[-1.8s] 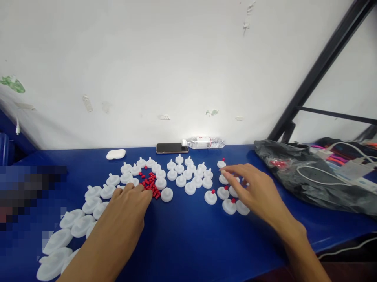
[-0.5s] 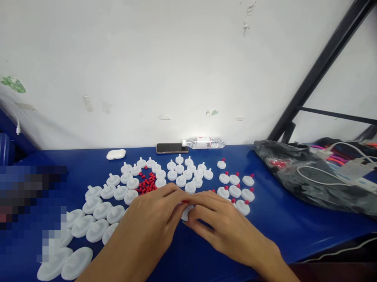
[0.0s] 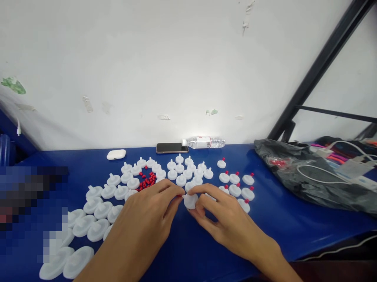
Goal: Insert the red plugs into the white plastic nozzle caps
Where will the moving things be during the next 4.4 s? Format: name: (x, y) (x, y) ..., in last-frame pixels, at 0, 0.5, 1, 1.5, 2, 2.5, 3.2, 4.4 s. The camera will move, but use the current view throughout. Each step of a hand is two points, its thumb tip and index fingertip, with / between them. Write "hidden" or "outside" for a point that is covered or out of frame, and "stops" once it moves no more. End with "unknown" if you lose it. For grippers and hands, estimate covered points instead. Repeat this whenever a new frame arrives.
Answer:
white plastic nozzle cap: (190, 201) (196, 198) (196, 206) (198, 210) (196, 208) (190, 217) hidden hidden
white plastic nozzle cap: (190, 186) (190, 186) (190, 186) (190, 186) (190, 186) (190, 186) (188, 193) (186, 210)
small red plug: (181, 197) (189, 204) (200, 210) (203, 214) (201, 212) hidden hidden hidden
left hand: (176, 195)/(185, 198) (187, 203)/(198, 206) (208, 212)/(214, 205) (208, 217)/(210, 206) (207, 212)/(210, 206) (155, 186)/(160, 186) (152, 203)/(157, 213) (176, 198)/(183, 203)
right hand: (196, 211)/(200, 221) (204, 209)/(203, 220) (208, 212)/(212, 230) (209, 213)/(207, 228) (205, 211)/(207, 224) (189, 221)/(185, 217) (194, 206)/(185, 197) (192, 216)/(187, 219)

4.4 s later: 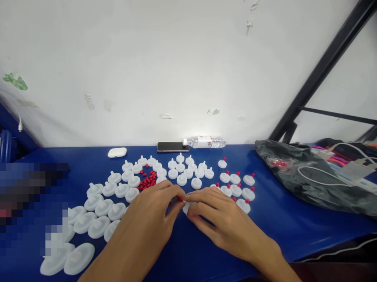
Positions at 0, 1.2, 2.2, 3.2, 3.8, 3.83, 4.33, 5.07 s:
white plastic nozzle cap: (187, 208) (194, 206) (198, 209) (205, 201) (203, 203) (203, 203) hidden hidden
white plastic nozzle cap: (196, 183) (196, 183) (196, 183) (196, 183) (190, 183) (190, 183) (181, 205) (183, 207)
small red plug: (179, 199) hidden hidden (208, 197) hidden hidden hidden hidden
left hand: (178, 197)/(184, 201) (215, 208)/(220, 200) (222, 216)/(222, 198) (157, 193)/(163, 197) (157, 192)/(158, 207) (156, 191)/(157, 206) (168, 188)/(174, 193) (170, 202)/(178, 209)
right hand: (193, 215)/(188, 217) (206, 218)/(202, 226) (210, 221)/(215, 234) (198, 196)/(199, 200) (194, 203)/(187, 188) (193, 203)/(187, 188) (190, 217)/(177, 209) (187, 231)/(172, 223)

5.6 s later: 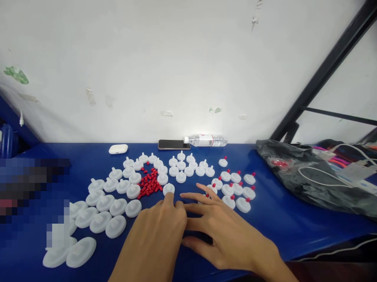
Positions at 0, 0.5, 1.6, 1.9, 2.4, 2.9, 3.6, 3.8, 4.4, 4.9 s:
white plastic nozzle cap: (210, 172) (210, 172) (210, 172) (210, 172) (210, 172) (210, 172) (210, 172) (210, 172) (203, 196) (197, 204)
right hand: (184, 243)/(169, 232) (185, 233)/(175, 230) (203, 218)/(187, 195) (203, 216)/(187, 192) (197, 205)/(183, 190) (196, 204)/(183, 187) (224, 183)/(218, 176) (220, 185)/(213, 169) (208, 203)/(200, 183) (200, 211)/(194, 202)

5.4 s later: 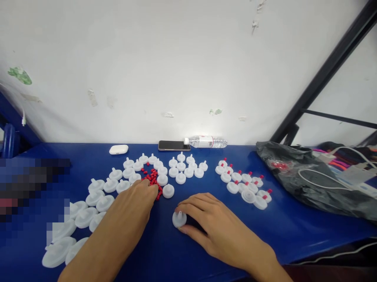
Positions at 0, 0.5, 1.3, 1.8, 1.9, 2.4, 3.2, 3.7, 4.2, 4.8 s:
white plastic nozzle cap: (179, 219) (182, 215) (186, 213) (188, 211) (190, 212) (194, 205) (202, 192) (201, 207) (197, 214) (197, 194)
small red plug: hidden hidden (183, 206) hidden hidden hidden hidden (215, 226) (211, 224) (206, 191)
left hand: (144, 199)/(154, 202) (163, 184)/(164, 190) (179, 203)/(184, 215) (177, 203)/(186, 210) (177, 205)/(185, 212) (183, 211)/(191, 221) (190, 203)/(206, 213) (210, 227)/(208, 182) (221, 228)/(225, 196) (178, 182)/(176, 173)
right hand: (181, 227)/(175, 218) (182, 225)/(177, 218) (185, 219)/(183, 214) (186, 220)/(185, 209) (186, 219)/(187, 208) (194, 214)/(198, 213) (205, 199)/(197, 190) (212, 213)/(207, 199) (215, 216)/(201, 207) (203, 196)/(196, 190)

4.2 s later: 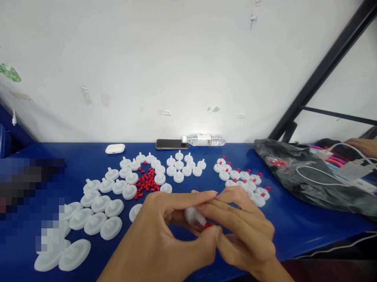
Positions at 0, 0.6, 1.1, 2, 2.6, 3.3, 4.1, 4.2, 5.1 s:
white plastic nozzle cap: (193, 215) (194, 194) (213, 184) stops
white plastic nozzle cap: (197, 171) (197, 171) (197, 171) (187, 200) (188, 205) (190, 200) (198, 192) (198, 192) (193, 199)
small red plug: (208, 226) (203, 191) (209, 185) (217, 177) stops
left hand: (218, 229)/(222, 195) (174, 183)/(173, 173) (126, 236)/(141, 237) (155, 217)/(166, 220) (170, 209)/(178, 214) (169, 201)/(180, 202) (185, 206)/(197, 212) (187, 207)/(201, 208) (177, 204)/(186, 206)
right hand: (212, 216)/(198, 208) (200, 195)/(193, 190) (208, 186)/(201, 174) (192, 208)/(179, 189) (188, 214)/(178, 180) (195, 208)/(181, 184) (198, 212)/(193, 183) (198, 214)/(195, 183) (190, 204)/(187, 199)

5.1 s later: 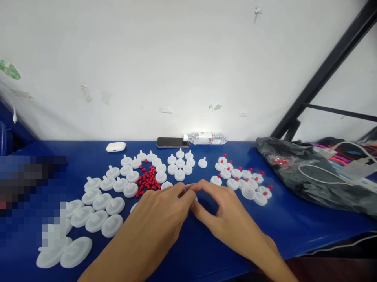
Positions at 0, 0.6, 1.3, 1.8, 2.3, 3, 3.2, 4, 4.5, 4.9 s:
white plastic nozzle cap: (203, 163) (203, 163) (199, 169) (204, 201) (183, 210) (185, 207) (184, 209) (194, 207) (195, 201) (199, 214)
left hand: (178, 202)/(187, 205) (146, 188)/(156, 189) (150, 196)/(158, 203) (151, 195)/(156, 197) (150, 195)/(153, 198) (175, 201)/(184, 205) (174, 201)/(182, 209) (195, 198)/(201, 198) (206, 193)/(204, 183) (207, 193)/(210, 186)
right hand: (192, 203)/(188, 198) (207, 176)/(202, 171) (205, 168)/(203, 169) (201, 208)/(197, 193) (184, 221)/(173, 204) (184, 215)/(177, 207) (183, 216)/(178, 210) (190, 212)/(187, 198) (193, 213)/(193, 207) (190, 208)/(192, 208)

